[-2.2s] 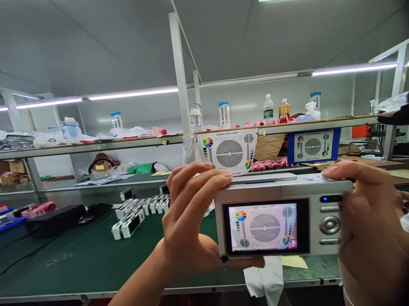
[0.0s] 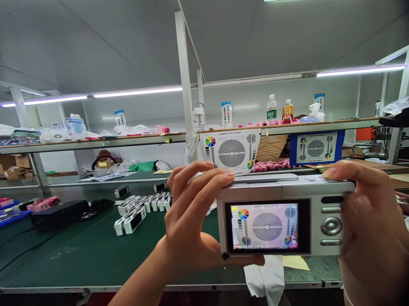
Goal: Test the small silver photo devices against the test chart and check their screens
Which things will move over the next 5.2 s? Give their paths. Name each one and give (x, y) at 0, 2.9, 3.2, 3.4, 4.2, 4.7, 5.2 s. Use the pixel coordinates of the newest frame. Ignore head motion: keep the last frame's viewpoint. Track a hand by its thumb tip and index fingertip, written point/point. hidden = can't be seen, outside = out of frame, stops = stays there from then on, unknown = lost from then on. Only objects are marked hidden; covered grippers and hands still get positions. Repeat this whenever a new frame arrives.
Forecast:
small silver digital camera: (285, 219) (242, 279) (252, 263) (246, 253) stops
left hand: (272, 256)/(242, 179) (232, 272)/(230, 262) (240, 273)/(228, 247) (242, 270)/(230, 237) (244, 271)/(232, 236) stops

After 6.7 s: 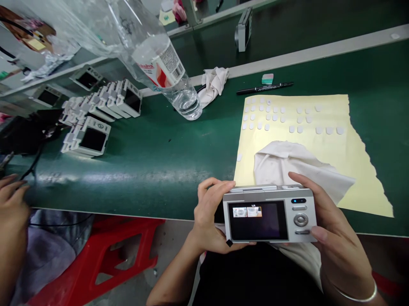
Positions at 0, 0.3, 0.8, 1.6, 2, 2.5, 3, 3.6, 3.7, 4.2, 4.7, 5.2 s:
left hand: (258, 241)/(236, 185) (258, 244)/(237, 185) (262, 245)/(238, 187) (262, 243)/(240, 189) (263, 242)/(240, 189) (263, 244)/(239, 188) (263, 243)/(240, 186) (263, 242)/(240, 187) (264, 242)/(241, 187) (264, 243)/(240, 187) (265, 246)/(241, 188) (260, 242)/(241, 191)
right hand: (308, 216)/(291, 176) (302, 220)/(293, 176) (298, 216)/(292, 179) (299, 211)/(292, 185) (292, 210)/(288, 185) (301, 211)/(291, 183) (355, 218)/(291, 180) (375, 218)/(292, 177) (372, 218)/(292, 177) (363, 215)/(293, 180) (357, 215)/(289, 183) (352, 217)/(296, 193)

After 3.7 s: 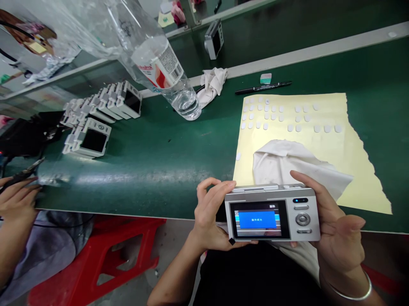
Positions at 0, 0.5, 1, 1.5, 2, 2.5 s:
left hand: (262, 239)/(239, 185) (262, 241)/(239, 185) (263, 244)/(239, 186) (258, 239)/(239, 189) (260, 245)/(240, 194) (259, 244)/(242, 195)
right hand: (367, 213)/(290, 175) (359, 211)/(290, 178) (352, 210)/(287, 181) (348, 213)/(294, 190) (323, 218)/(289, 197) (336, 224)/(285, 197)

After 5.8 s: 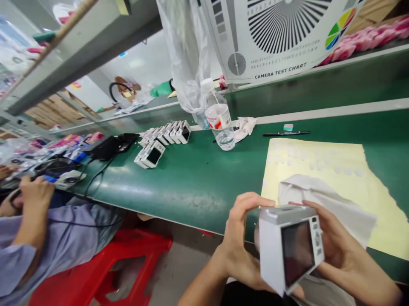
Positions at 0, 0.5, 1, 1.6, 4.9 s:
small silver digital camera: (291, 247) (298, 230) (297, 231) (285, 223) (258, 98)
left hand: outside/(261, 203) (250, 236)/(257, 190) (294, 267)/(266, 200) (280, 247)/(269, 200) outside/(373, 174)
right hand: (304, 247)/(302, 203) (374, 291)/(311, 207) (342, 249)/(324, 193) (338, 234)/(326, 187) outside

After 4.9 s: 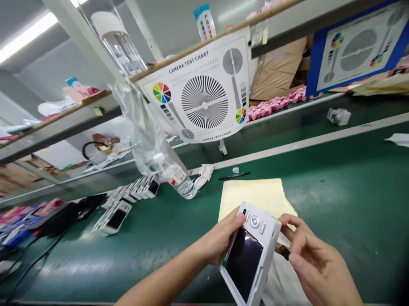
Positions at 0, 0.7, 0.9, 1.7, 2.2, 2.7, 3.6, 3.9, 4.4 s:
small silver digital camera with green screen tab: (249, 255) (208, 299) outside (200, 263) (212, 252) (215, 252) (214, 270) (215, 271) (217, 267)
left hand: (247, 218)/(258, 218) (217, 258)/(225, 263) (221, 265)/(234, 272) (191, 302)/(195, 242) (204, 283)/(206, 245) (213, 283)/(211, 248) outside/(204, 252) outside/(206, 255) outside/(212, 255)
right hand: (288, 249)/(292, 266) (242, 280)/(251, 290) (245, 289)/(242, 257) (228, 294)/(222, 263) (242, 264)/(236, 242) (244, 262)/(238, 241) (236, 280)/(243, 233) (234, 276)/(240, 245) (254, 265)/(239, 257)

